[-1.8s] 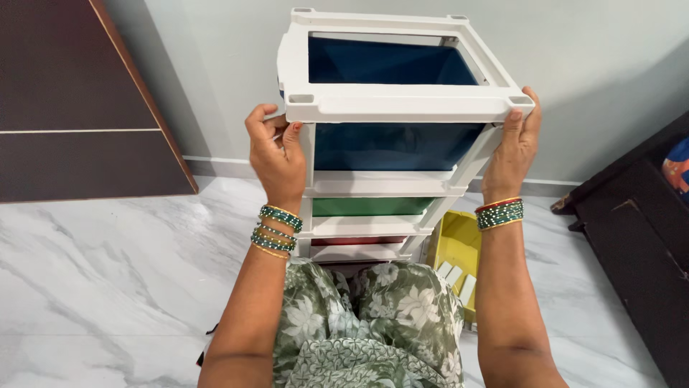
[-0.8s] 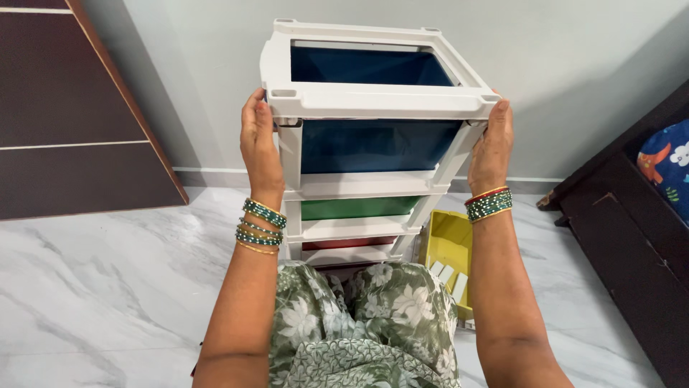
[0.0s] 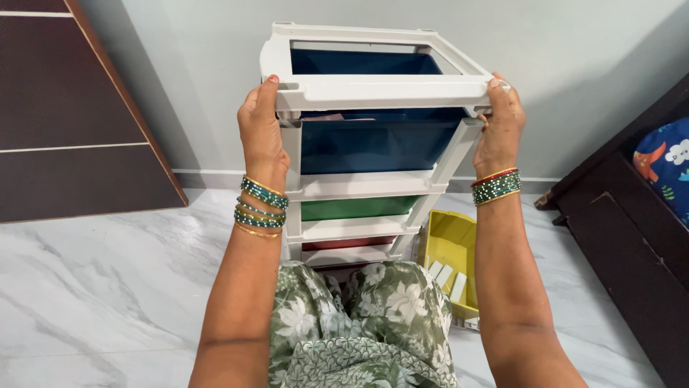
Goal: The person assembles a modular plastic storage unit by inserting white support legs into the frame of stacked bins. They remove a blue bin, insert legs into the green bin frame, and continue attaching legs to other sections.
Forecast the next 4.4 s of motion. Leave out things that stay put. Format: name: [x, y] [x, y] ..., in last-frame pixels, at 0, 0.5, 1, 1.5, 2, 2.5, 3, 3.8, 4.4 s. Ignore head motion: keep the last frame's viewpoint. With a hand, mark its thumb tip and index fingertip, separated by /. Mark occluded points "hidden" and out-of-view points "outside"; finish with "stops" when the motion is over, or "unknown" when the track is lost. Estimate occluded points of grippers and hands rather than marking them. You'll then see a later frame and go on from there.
white rectangular plastic frame: [375, 69] [377, 67] [386, 66] [389, 65] [425, 85] [490, 170] [499, 213] [514, 291] [516, 370]
left hand: [271, 79]/[284, 79] [280, 89]/[287, 87] [296, 97]/[296, 88] [292, 93]/[288, 76] [343, 93]/[327, 60] [448, 137]/[436, 123] [475, 186]/[464, 152] [488, 308]/[482, 280] [454, 341]/[450, 326]
right hand: [497, 83]/[490, 72] [499, 91]/[496, 75] [505, 93]/[503, 76] [511, 94]/[515, 71] [536, 117]/[536, 89] [579, 194]/[584, 173] [573, 253]/[576, 236] [519, 344]/[508, 333] outside

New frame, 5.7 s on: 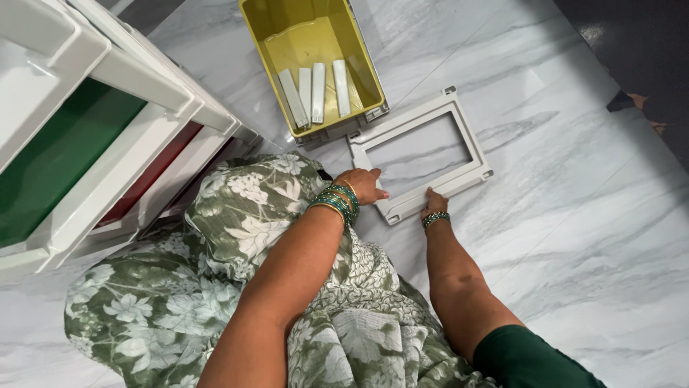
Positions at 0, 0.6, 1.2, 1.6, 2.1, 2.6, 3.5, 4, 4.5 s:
white rectangular plastic frame: [420, 156] [433, 164] stops
left hand: [388, 195]/[375, 176] [380, 187]/[371, 171] [358, 179]/[352, 172] [227, 207]/[220, 185] outside outside unknown
right hand: [427, 180]/[434, 182] [394, 173]/[406, 164] [345, 132]/[350, 114] [237, 106]/[229, 77] outside outside unknown

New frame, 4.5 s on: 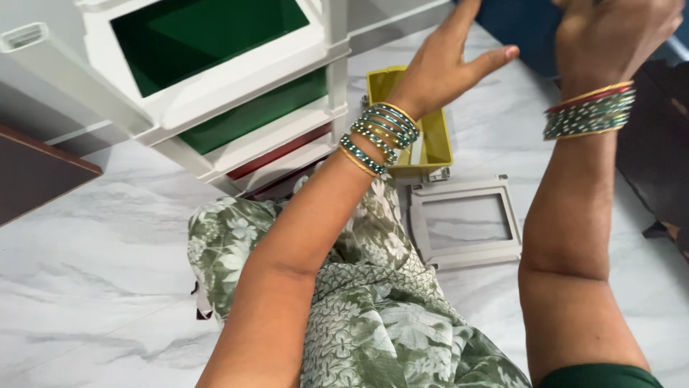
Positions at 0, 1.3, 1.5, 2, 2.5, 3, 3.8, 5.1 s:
blue plastic bin: [527, 30] [499, 121] [498, 123] [488, 123] [485, 117] [474, 135] stops
white stacked drawer unit: [237, 102] [237, 102] [237, 102] [237, 102] [237, 102] [237, 102] [240, 86] [206, 94]
left hand: [513, 58]/outside [428, 175]/[428, 159] [425, 173]/[425, 160] [420, 166]/[423, 160] [413, 168]/[415, 158] [366, 159]/[359, 155] [140, 127]/[141, 110] [252, 175]/[222, 148]
right hand: [583, 8]/[576, 8] [477, 142]/[480, 127] [474, 143]/[476, 127] [457, 147]/[462, 136] [454, 152]/[460, 139] [417, 138]/[420, 127] [286, 98]/[271, 78] [260, 62]/[252, 61]

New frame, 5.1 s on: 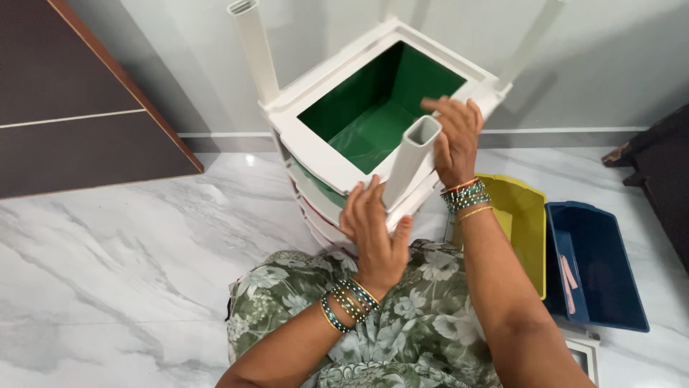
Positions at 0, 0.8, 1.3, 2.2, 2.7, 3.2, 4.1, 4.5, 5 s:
white stacked drawer unit: [379, 135] [387, 129] [393, 124] [381, 123] stops
white plastic support leg: [409, 164] [440, 142] [524, 105] [510, 109] [512, 102] stops
left hand: [407, 216]/[384, 183] [300, 106]/[270, 92] [352, 160]/[316, 151] [488, 161]/[480, 126] [487, 153]/[478, 123] stops
right hand: [439, 125]/[428, 122] [403, 169]/[444, 131] [472, 128]/[495, 104] [515, 130]/[496, 96] [511, 117]/[490, 102] [505, 125]/[490, 105] [507, 114]/[488, 102] [508, 126]/[490, 104] [506, 121]/[489, 103]

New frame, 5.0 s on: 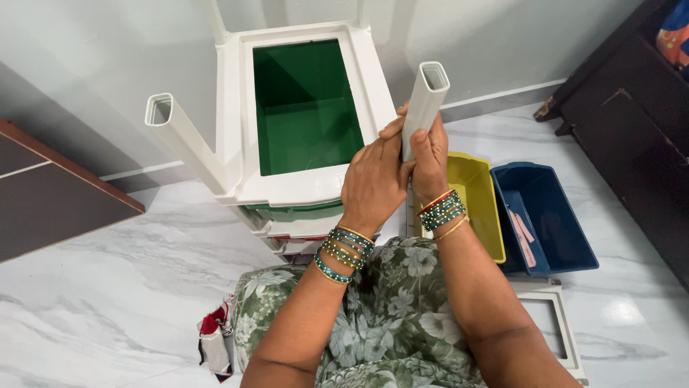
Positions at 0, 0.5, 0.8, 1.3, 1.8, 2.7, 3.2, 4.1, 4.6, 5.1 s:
white plastic support leg: [422, 109] [421, 107] [425, 114] [423, 106] [422, 105] [421, 112] [417, 101] [415, 101] [431, 115] [420, 94]
right hand: [420, 128]/[403, 110] [422, 121]/[404, 109] [421, 136]/[406, 110] [421, 122]/[405, 105] [420, 120]/[403, 107] [419, 132]/[403, 110] [417, 119]/[400, 106] [417, 118]/[399, 106] [429, 141]/[410, 113] [425, 114]/[403, 101]

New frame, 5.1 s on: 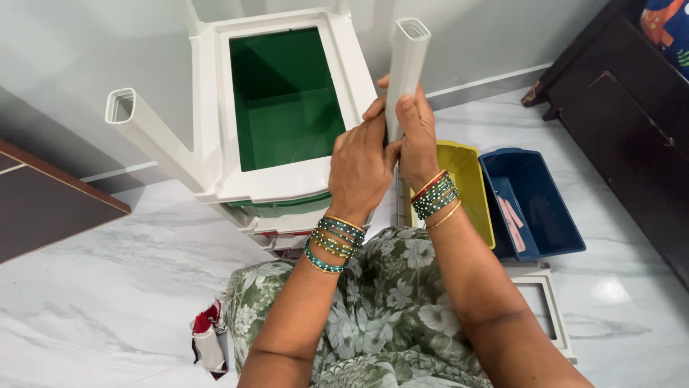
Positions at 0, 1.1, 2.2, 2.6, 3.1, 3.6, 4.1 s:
white stacked drawer unit: [283, 138] [283, 138] [283, 138] [283, 138] [283, 138] [302, 148] [299, 139]
white plastic support leg: [404, 78] [447, 150] hidden hidden hidden hidden hidden
white plastic support leg: [158, 140] [158, 140] [158, 140] [158, 140] [158, 140] [200, 133] [205, 123]
left hand: [399, 143]/[384, 116] [456, 179]/[445, 171] [417, 223]/[413, 223] [409, 214]/[400, 209] [286, 192]/[269, 175] [205, 175]/[204, 144] [218, 167]/[220, 145]
right hand: [409, 97]/[387, 85] [448, 137]/[442, 148] [402, 220]/[406, 222] [398, 197]/[405, 199] [399, 101]/[393, 92] [349, 120]/[344, 115] [338, 110]/[333, 107]

